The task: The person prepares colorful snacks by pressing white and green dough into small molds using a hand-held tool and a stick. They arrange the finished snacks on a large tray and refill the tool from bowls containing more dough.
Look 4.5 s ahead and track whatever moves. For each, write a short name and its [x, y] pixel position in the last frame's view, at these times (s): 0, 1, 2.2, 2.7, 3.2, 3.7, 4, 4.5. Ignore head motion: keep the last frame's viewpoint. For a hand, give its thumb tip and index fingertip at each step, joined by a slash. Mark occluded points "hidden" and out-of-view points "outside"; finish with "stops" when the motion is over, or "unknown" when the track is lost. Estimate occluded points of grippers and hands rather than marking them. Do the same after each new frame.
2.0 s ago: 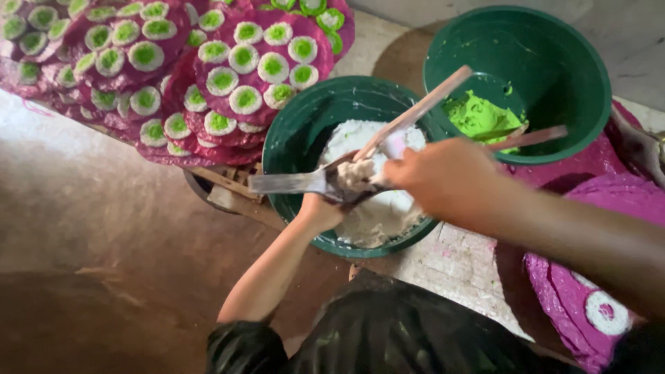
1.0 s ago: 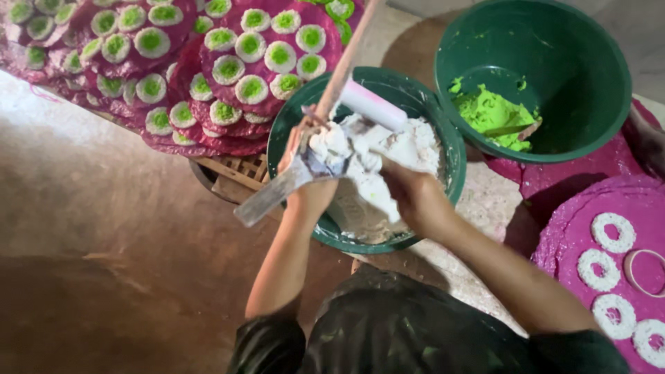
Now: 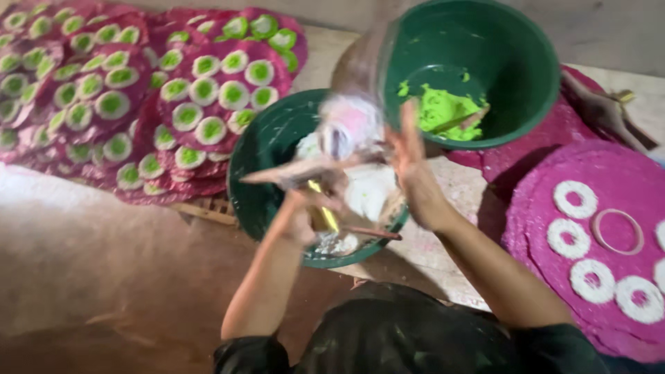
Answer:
grey-handled dough press with brass nozzle: [324, 179] outside outside outside outside outside outside outside
thin pink ring mold: [617, 232] [617, 232] [617, 232] [617, 232] [617, 232] [617, 232] [634, 234] outside
left hand: [334, 208]/[338, 178] outside outside [641, 133]/[653, 139] [649, 115]/outside outside/[661, 197] [655, 254]/outside outside
right hand: [406, 174]/[414, 115] outside outside outside outside outside outside outside

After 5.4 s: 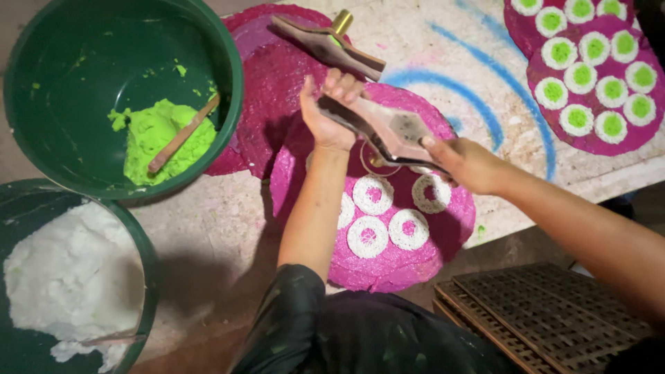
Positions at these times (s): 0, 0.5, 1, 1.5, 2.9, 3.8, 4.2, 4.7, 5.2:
grey-handled dough press with brass nozzle: [395, 135] [396, 126] [399, 139] [505, 154] outside outside outside outside outside
long flat spatula with white dough: [109, 339] [109, 339] [109, 339] [109, 339] [109, 339] [100, 337] [95, 336] [102, 271] [143, 303]
thin pink ring mold: [380, 156] [380, 156] [380, 156] [377, 155] [317, 143] stops
left hand: [308, 80]/[329, 90] [322, 83]/[333, 91] [325, 92]/[340, 98] [387, 176]/[368, 124] outside outside outside outside outside
right hand: [429, 141]/[443, 177] [426, 137]/[436, 152] [438, 144]/[447, 173] [549, 193]/[500, 203] outside/[431, 364] outside outside outside/[13, 369] outside

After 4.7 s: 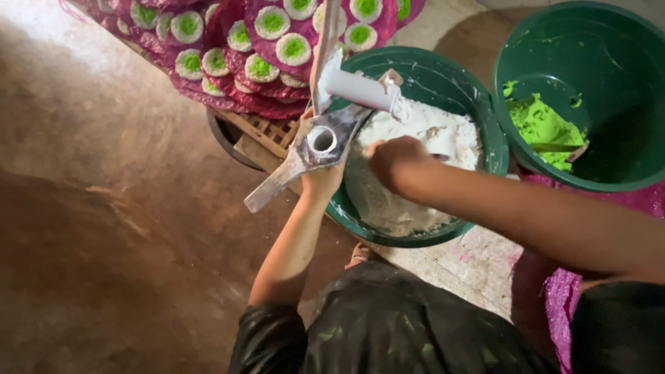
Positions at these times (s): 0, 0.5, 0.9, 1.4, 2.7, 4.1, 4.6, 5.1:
grey-handled dough press with brass nozzle: [324, 130] [325, 122] [348, 123] [377, 152] [343, 122] [373, 148] [352, 149] [336, 132]
long flat spatula with white dough: [416, 156] [430, 203] [506, 179] [503, 118] [407, 143] [465, 152] [467, 169] [440, 160]
left hand: [349, 135]/[326, 113] [347, 127]/[328, 108] [363, 138]/[341, 102] [391, 165]/[382, 131] [361, 127]/[343, 100] [385, 152]/[370, 101] [364, 170]/[366, 136] [362, 139]/[344, 111]
right hand: [384, 166]/[387, 164] [442, 213]/[416, 211] [548, 207]/[510, 174] [521, 140]/[481, 128] [441, 186]/[434, 153] [484, 159]/[476, 154] [515, 192]/[492, 174] [477, 184]/[473, 173]

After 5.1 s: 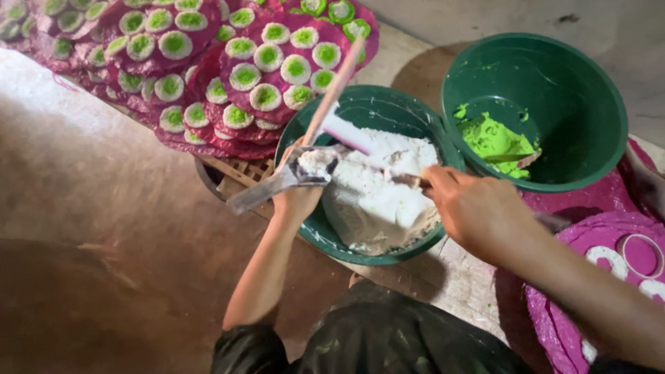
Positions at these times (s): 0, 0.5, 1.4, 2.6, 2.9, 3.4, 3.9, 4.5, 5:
grey-handled dough press with brass nozzle: [310, 161] [327, 147] [529, 249] outside outside outside outside outside outside
long flat spatula with white dough: [414, 180] [386, 167] [347, 214] stops
round tray of pink sheets with white rings: [611, 296] [611, 296] [611, 296] [642, 323] [664, 335] outside stops
left hand: [334, 165]/[315, 142] [349, 163]/[327, 140] [484, 273]/[506, 239] [594, 224]/[590, 220] [555, 295]/[530, 266] outside [655, 193]/outside outside [655, 222]/outside
right hand: [436, 196]/[432, 186] [403, 189]/[394, 169] outside outside outside outside outside outside outside

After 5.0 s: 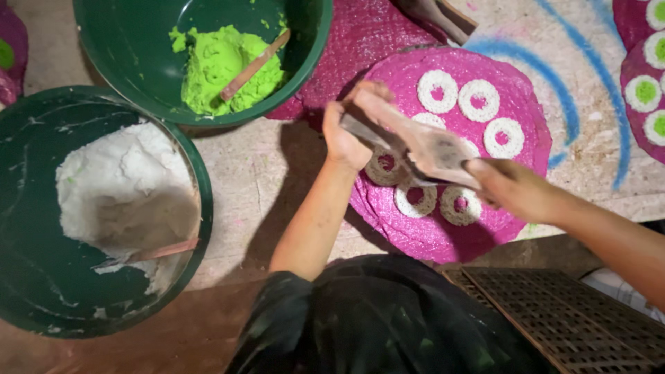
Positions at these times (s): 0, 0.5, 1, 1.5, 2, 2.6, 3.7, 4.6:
grey-handled dough press with brass nozzle: [428, 151] [579, 143] [610, 147] [558, 146] [423, 146] [409, 127] [518, 107] outside
thin pink ring mold: [386, 164] [392, 159] [409, 91] [403, 137] [403, 137] [403, 137] [381, 149] [298, 177]
round tray of pink sheets with white rings: [447, 154] [447, 154] [447, 154] [442, 155] [439, 143] stops
left hand: [347, 100]/[374, 92] [388, 186]/[390, 119] [389, 127]/[396, 47] [350, 133]/[346, 105] [304, 67]/[353, 73] [306, 84]/[328, 96] [377, 171]/[376, 136] [314, 195]/[279, 142]
right hand: [473, 165]/[478, 196] [633, 188]/[537, 182] [639, 202]/[546, 178] [591, 193]/[521, 182] [468, 150]/[457, 186] [438, 132]/[454, 156] [568, 135]/[520, 154] [350, 23]/outside

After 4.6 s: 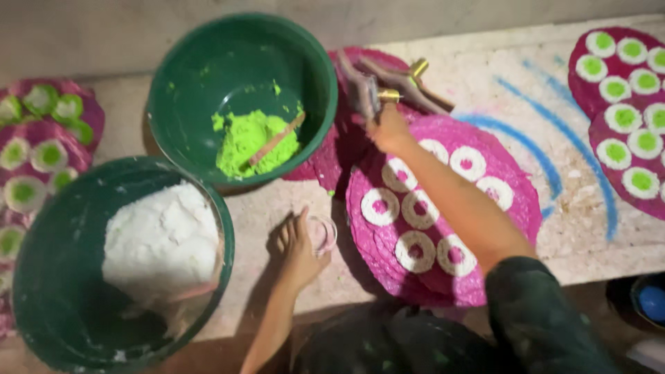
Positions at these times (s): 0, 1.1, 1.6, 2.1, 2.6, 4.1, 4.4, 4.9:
grey-handled dough press with brass nozzle: [369, 93] [305, 141] stops
brown wooden dough press with brass nozzle: [405, 83] [393, 334] outside [63, 219] [128, 116] [126, 124] stops
wooden stick with green dough: [276, 139] [276, 139] [276, 139] [277, 120] [278, 103] [227, 122] [216, 141] [212, 177]
thin pink ring mold: [318, 235] [302, 256] stops
left hand: [330, 254]/[303, 206] [393, 301]/[400, 259] [226, 337]/[243, 319] [155, 254]/[181, 236] [165, 131]/[153, 118] [174, 138]/[162, 125] [169, 132]/[150, 118] [167, 125]/[152, 113]
right hand: [364, 119]/[381, 103] [441, 329]/[445, 285] outside [205, 123]/[166, 99] [300, 118]/[290, 103] [249, 130]/[250, 128] [234, 146]/[241, 148] [229, 178]/[221, 179]

